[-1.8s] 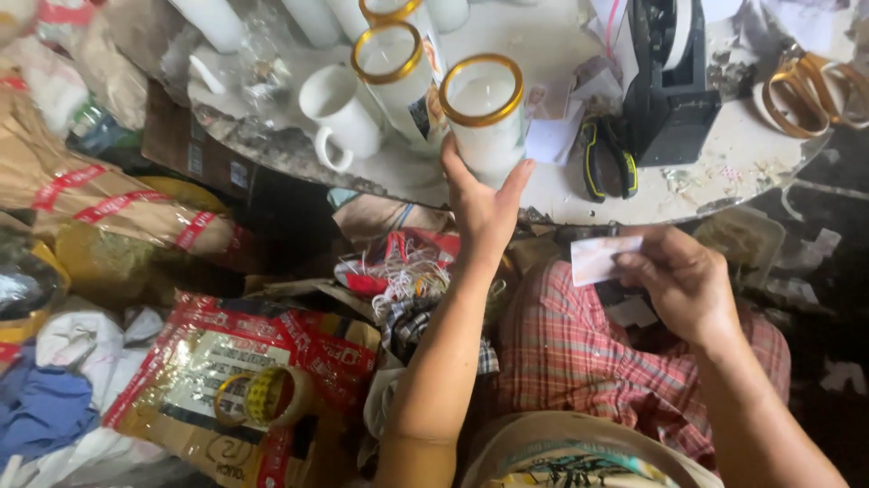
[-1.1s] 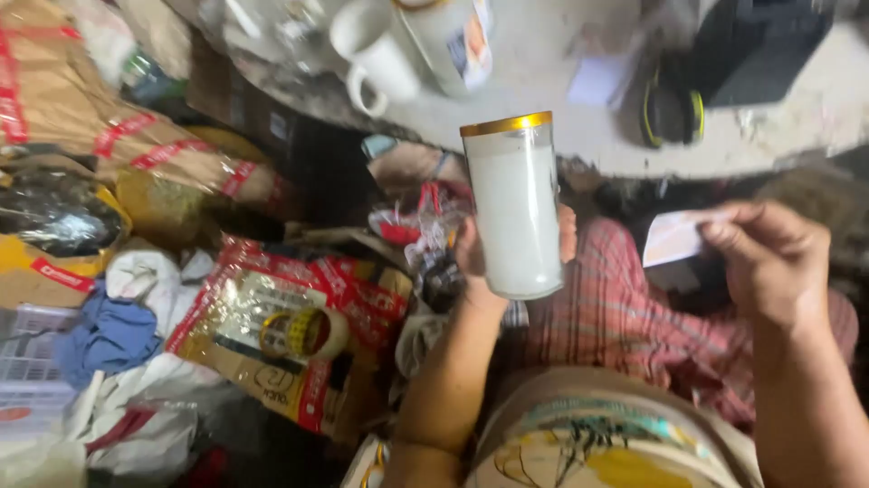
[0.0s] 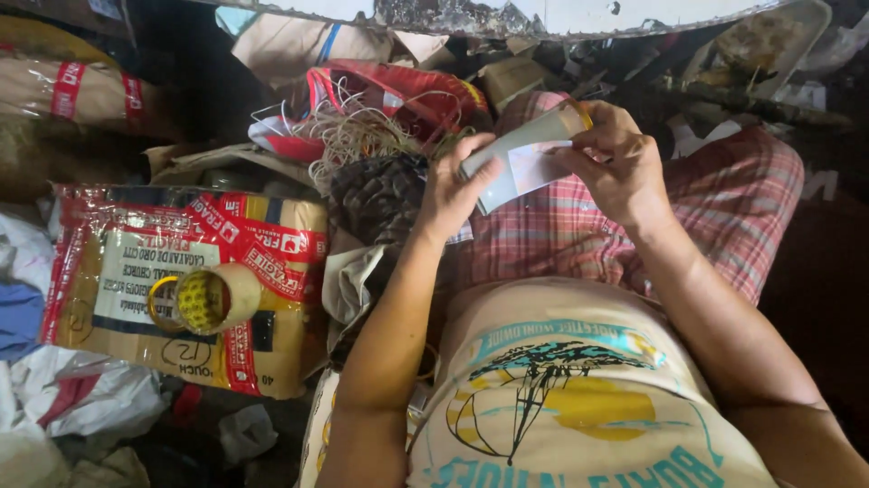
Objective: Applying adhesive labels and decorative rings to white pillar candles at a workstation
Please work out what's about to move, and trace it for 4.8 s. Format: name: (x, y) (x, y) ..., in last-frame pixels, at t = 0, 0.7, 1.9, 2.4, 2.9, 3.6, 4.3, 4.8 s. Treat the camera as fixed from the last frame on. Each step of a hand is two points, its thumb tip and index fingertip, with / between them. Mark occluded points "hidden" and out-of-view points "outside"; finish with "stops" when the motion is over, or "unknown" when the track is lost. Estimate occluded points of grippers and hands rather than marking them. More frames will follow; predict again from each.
small picture label: (539, 165) (526, 169) (534, 155) (530, 156) (526, 157) (535, 169) (516, 153) (516, 143)
left hand: (506, 163)/(495, 141) (527, 190)/(517, 150) (525, 191)/(515, 154) (530, 182)/(513, 149) (528, 188)/(515, 156) (537, 195)/(526, 167) (524, 182)/(504, 147) (516, 180)/(494, 134)
right hand: (559, 153)/(567, 147) (546, 174)/(539, 148) outside outside outside (564, 160)/(574, 141) (562, 172)/(572, 167) (551, 163)/(569, 156)

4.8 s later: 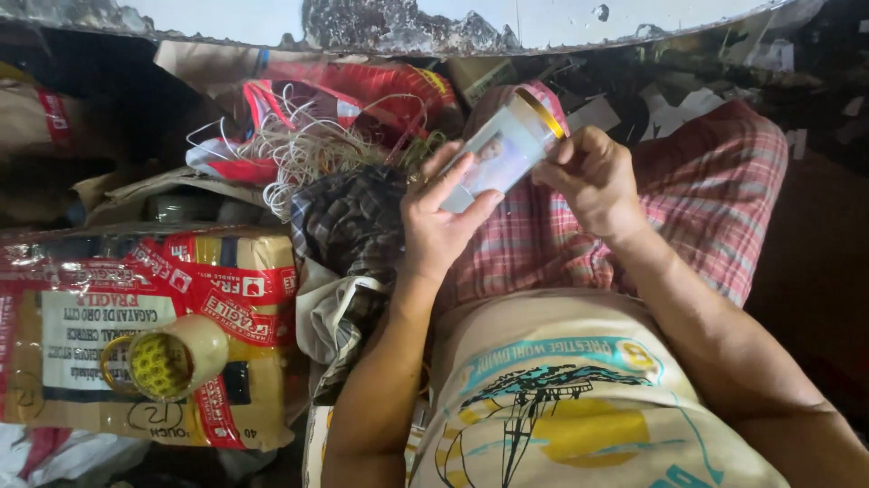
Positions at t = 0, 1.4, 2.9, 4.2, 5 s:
white glass candle with gold rim: (500, 150) (503, 160) (500, 163) (511, 166) (451, 226)
left hand: (498, 193)/(469, 149) (498, 191)/(465, 158) (462, 163)/(461, 151) (472, 175)/(444, 152) (498, 268)/(420, 183)

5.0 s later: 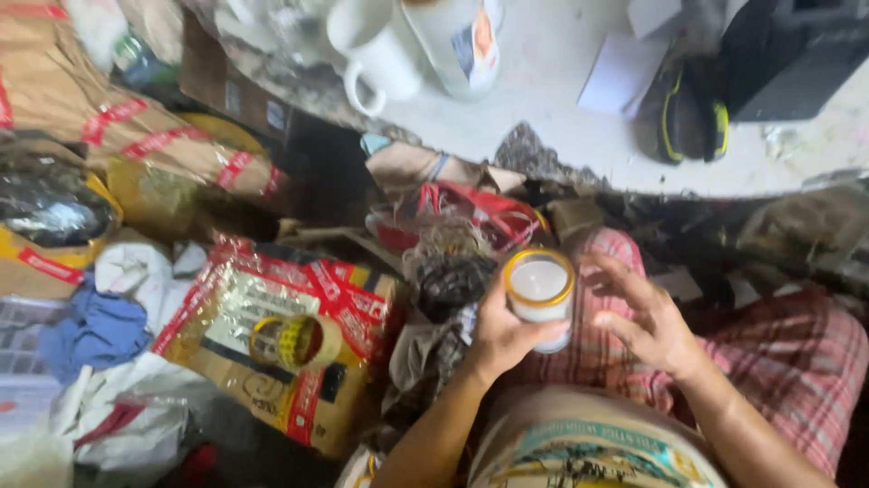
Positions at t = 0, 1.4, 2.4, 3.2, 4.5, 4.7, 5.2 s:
white glass candle with gold rim: (540, 298) (446, 43) (429, 42) (346, 24) stops
small picture label: hidden (466, 79) (452, 78) (372, 48) stops
white ceramic mug: (372, 49) (368, 49) (295, 37) stops
white glass candle with gold rim: hidden hidden hidden outside (534, 61) (530, 62) (529, 51)
left hand: (572, 327)/(531, 255) (375, 84)/(343, 87) (466, 90)/(383, 65) outside (520, 89)/outside (550, 91)/outside (545, 109)/outside
right hand: (585, 317)/(588, 255) (612, 302)/(604, 275) (612, 299)/(605, 276) (624, 291)/(615, 272) (625, 288)/(617, 271) (622, 289)/(615, 273) (623, 288)/(626, 263)

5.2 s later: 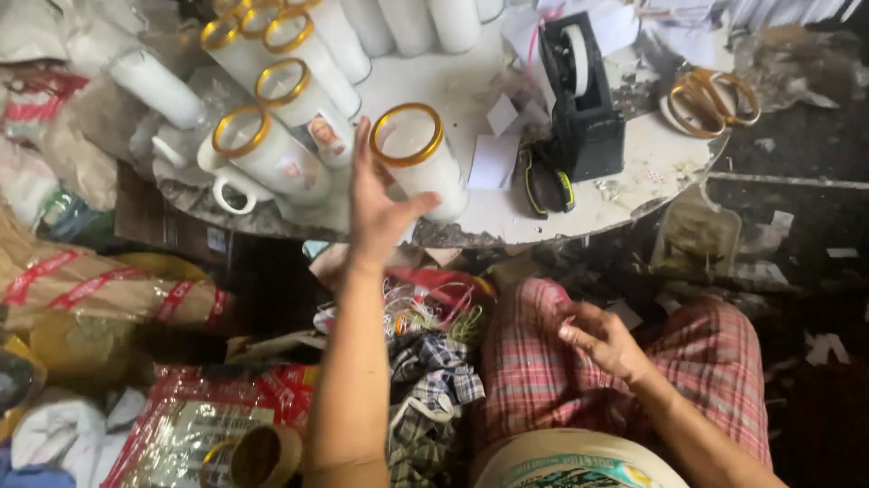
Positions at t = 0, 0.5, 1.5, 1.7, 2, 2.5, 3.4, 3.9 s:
pinkish white paper slip: hidden hidden hidden (503, 120) (499, 205) (528, 252) (500, 286) (519, 264)
left hand: (442, 200)/(367, 126) (436, 183)/(378, 142) (433, 192)/(396, 157) (424, 191)/(369, 166) (517, 233)/(501, 220) (526, 233)/(524, 234) (509, 254)/(520, 266) (513, 269)/(517, 282)
right hand: (558, 331)/(555, 309) (562, 279)/(559, 257) (526, 77)/(520, 56) (497, 107)/(505, 81) (520, 201)/(521, 166) (537, 224)/(533, 222) (506, 269)/(501, 236) (536, 248)/(537, 224)

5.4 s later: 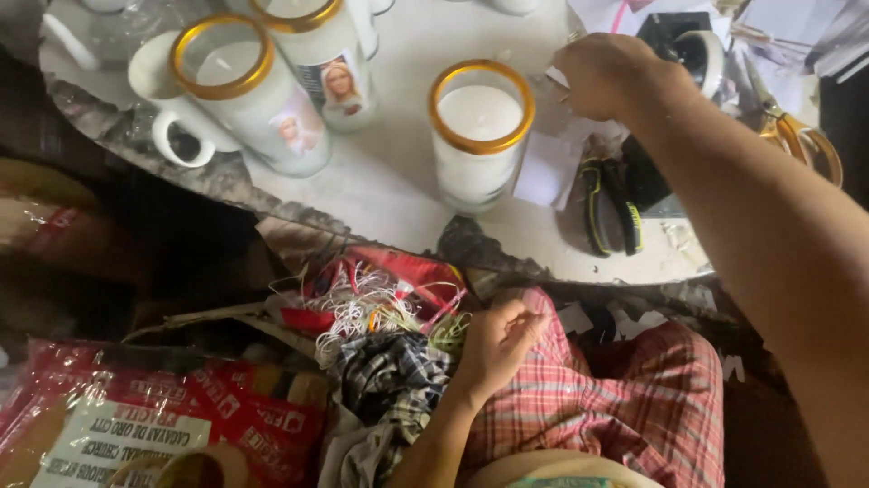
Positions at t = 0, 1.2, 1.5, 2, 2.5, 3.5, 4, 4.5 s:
small picture label: hidden (575, 74) (581, 71) (543, 32) (513, 42) hidden hidden (617, 326)
left hand: (545, 321)/(539, 338) (546, 342)/(539, 356) (554, 327)/(551, 338) (582, 288)/(577, 286) (580, 355)/(567, 369) (537, 350)/(534, 351) (542, 328)/(542, 339) (599, 302)/(602, 291)
right hand: (575, 100)/(565, 88) (568, 60)/(567, 52) (585, 49)/(573, 50) (581, 90)/(577, 86) (549, 60)/(541, 55) (563, 48)/(551, 44) unknown

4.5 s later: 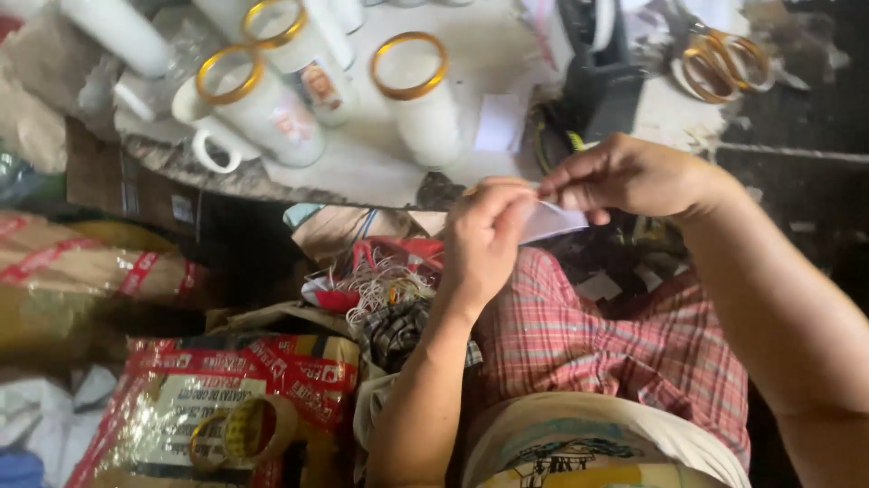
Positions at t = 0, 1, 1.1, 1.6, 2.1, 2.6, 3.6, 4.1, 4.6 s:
white glass candle with gold rim: (420, 99) (420, 99) (420, 99) (420, 112) (532, 294) (528, 284) stops
small picture label: (551, 220) (575, 216) (578, 226) (589, 247) (604, 258) (528, 299) (534, 288) stops
left hand: (526, 197)/(530, 190) (492, 180)/(446, 169) (471, 150)/(387, 131) (462, 168)/(404, 131) (527, 332)/(504, 281) (524, 306)/(509, 278) (536, 312)/(529, 283) stops
right hand: (567, 199)/(542, 196) (588, 213)/(592, 220) (593, 224)/(589, 223) (608, 241)/(602, 238) (620, 259)/(638, 251) (545, 298)/(550, 290) (549, 287)/(541, 263) (618, 56)/(640, 34) (632, 115)/(642, 75)

